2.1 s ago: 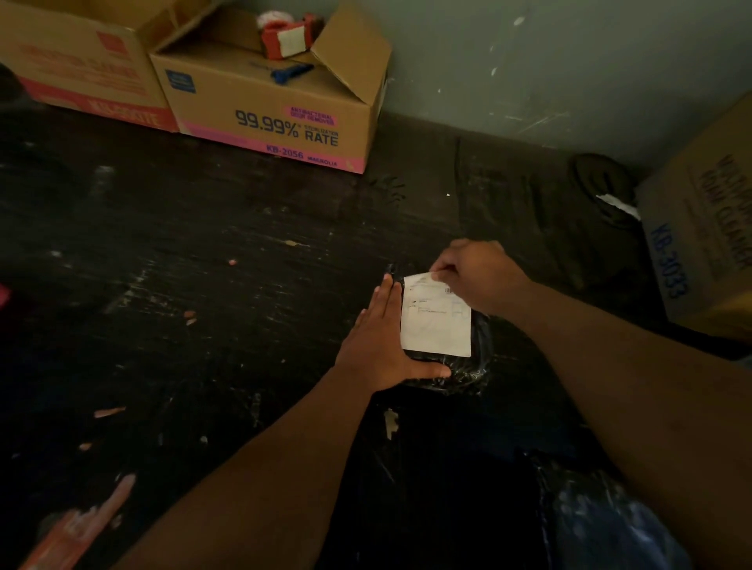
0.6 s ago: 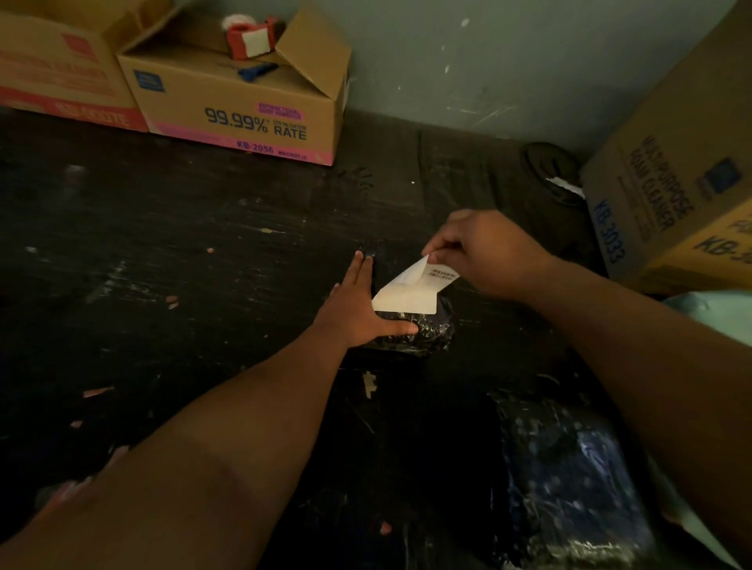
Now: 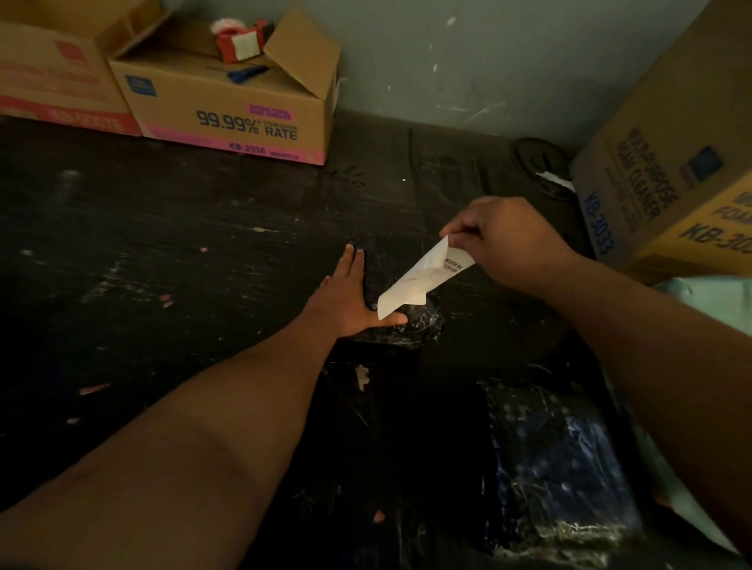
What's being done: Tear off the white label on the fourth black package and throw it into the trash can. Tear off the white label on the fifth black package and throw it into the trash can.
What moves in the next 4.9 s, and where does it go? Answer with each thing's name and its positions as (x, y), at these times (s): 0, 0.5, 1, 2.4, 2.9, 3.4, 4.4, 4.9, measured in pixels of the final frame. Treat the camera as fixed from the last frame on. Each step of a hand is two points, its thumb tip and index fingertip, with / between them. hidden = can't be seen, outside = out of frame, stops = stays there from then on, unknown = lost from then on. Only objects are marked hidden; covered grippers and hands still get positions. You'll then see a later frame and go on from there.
white paper label: (423, 277) (503, 222) outside outside outside outside hidden hidden
left hand: (404, 322)/(361, 248) (408, 323)/(361, 250) (585, 318)/(542, 270) outside/(728, 327) outside outside/(746, 363) (416, 258)/(380, 225) (401, 297)/(364, 255)
right hand: (450, 232)/(439, 231) (530, 186)/(514, 175) outside outside outside outside (475, 266)/(479, 234) (405, 282)/(430, 271)

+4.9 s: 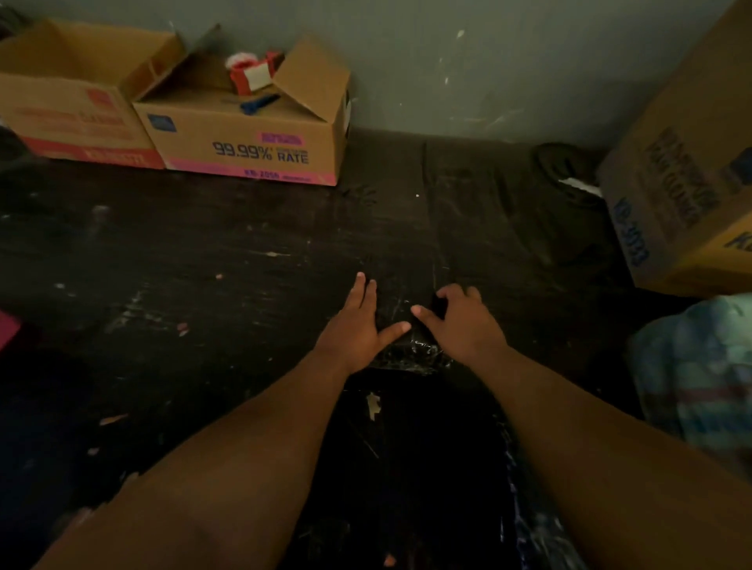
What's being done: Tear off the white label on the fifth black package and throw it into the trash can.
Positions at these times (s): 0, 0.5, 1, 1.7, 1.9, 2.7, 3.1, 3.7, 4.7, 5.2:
black plastic-wrapped package: (408, 315) (408, 315) (395, 313) (380, 394) (383, 454) (393, 454) (399, 491) stops
left hand: (409, 324)/(372, 279) (409, 323)/(373, 276) (381, 346)/(346, 301) (325, 499)/(308, 443) (316, 494)/(303, 441) (325, 465)/(305, 412) (323, 428)/(311, 410) (407, 340)/(366, 282) (404, 350)/(364, 289) (405, 352)/(364, 289)
right hand: (412, 308)/(440, 294) (436, 297)/(436, 292) (421, 310)/(442, 288) (425, 397)/(436, 362) (428, 476)/(439, 436) (424, 484)/(439, 446) (403, 420)/(426, 421) (394, 299)/(400, 283) (388, 281)/(388, 277) (391, 274)/(386, 269)

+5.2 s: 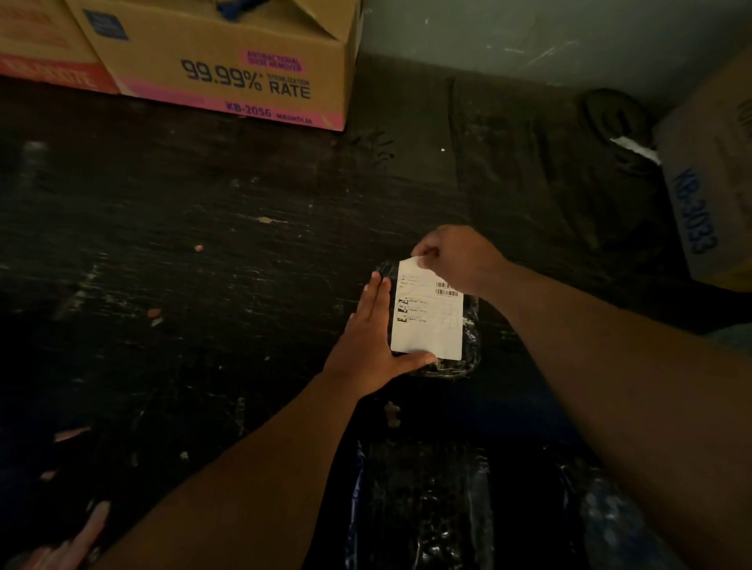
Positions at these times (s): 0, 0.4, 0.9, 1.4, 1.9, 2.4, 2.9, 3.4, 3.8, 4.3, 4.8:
white barcode label: (428, 310) (428, 314) (433, 317) (448, 313) (513, 277) (531, 312) outside outside outside outside outside
left hand: (434, 360)/(384, 276) (432, 374)/(384, 277) (431, 375)/(385, 276) (430, 375)/(383, 277) (432, 378)/(385, 277) (434, 373)/(389, 273) (634, 379)/(585, 314) outside outside outside outside
right hand: (420, 260)/(412, 253) (430, 271)/(426, 270) (448, 273)/(441, 270) (475, 275)/(470, 272) (549, 240)/(534, 231) (578, 282)/(555, 254) outside outside outside outside outside

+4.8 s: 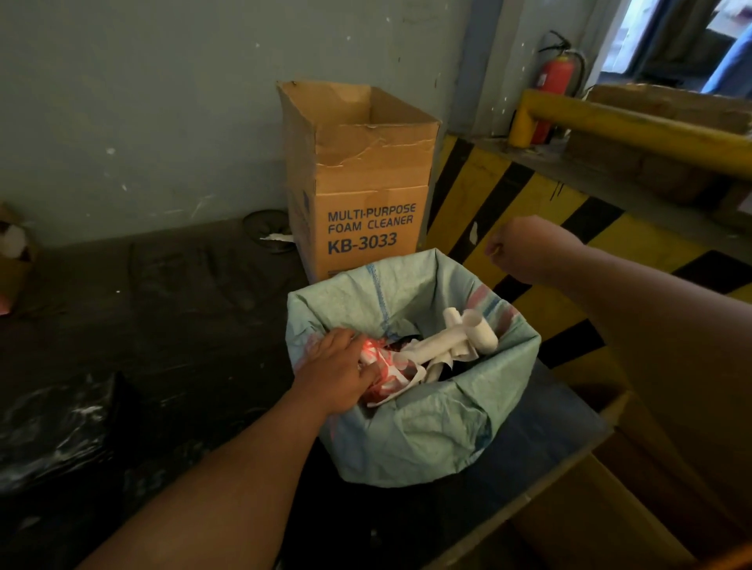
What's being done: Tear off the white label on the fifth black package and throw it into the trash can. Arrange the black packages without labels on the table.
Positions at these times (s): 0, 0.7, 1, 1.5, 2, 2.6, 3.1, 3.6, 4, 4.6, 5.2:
left hand: (378, 361)/(365, 330) (84, 423)/(57, 395) (43, 440)/(23, 404) (80, 423)/(61, 384) stops
right hand: (494, 253)/(493, 253) (131, 386)/(139, 378) (70, 412)/(83, 416) (82, 404)/(96, 407) (86, 404)/(99, 407) stops

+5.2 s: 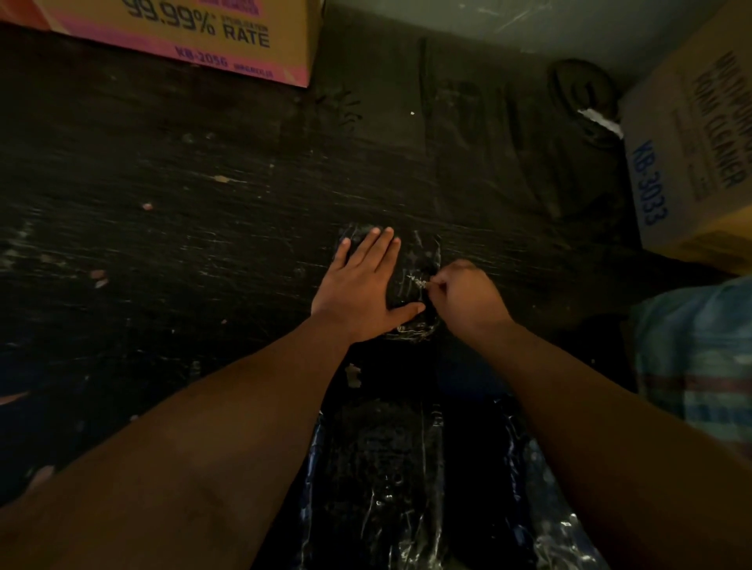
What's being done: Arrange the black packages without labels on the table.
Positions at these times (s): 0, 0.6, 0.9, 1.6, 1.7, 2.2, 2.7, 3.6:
black plastic-wrapped package: (392, 282) (392, 282) (392, 282) (390, 282) (388, 282) (380, 299) (385, 430) (386, 519)
left hand: (422, 301)/(395, 233) (420, 301)/(393, 232) (422, 301)/(395, 234) (408, 290)/(381, 230) (378, 302)/(352, 246) (298, 416)/(279, 361) (289, 489)/(273, 428) (285, 492)/(274, 438)
right hand: (430, 282)/(431, 289) (418, 275)/(428, 283) (416, 274)/(429, 281) (413, 279)/(442, 257) (404, 290)/(444, 263) (412, 290)/(441, 256) (449, 445)/(480, 389) (427, 545)/(471, 467)

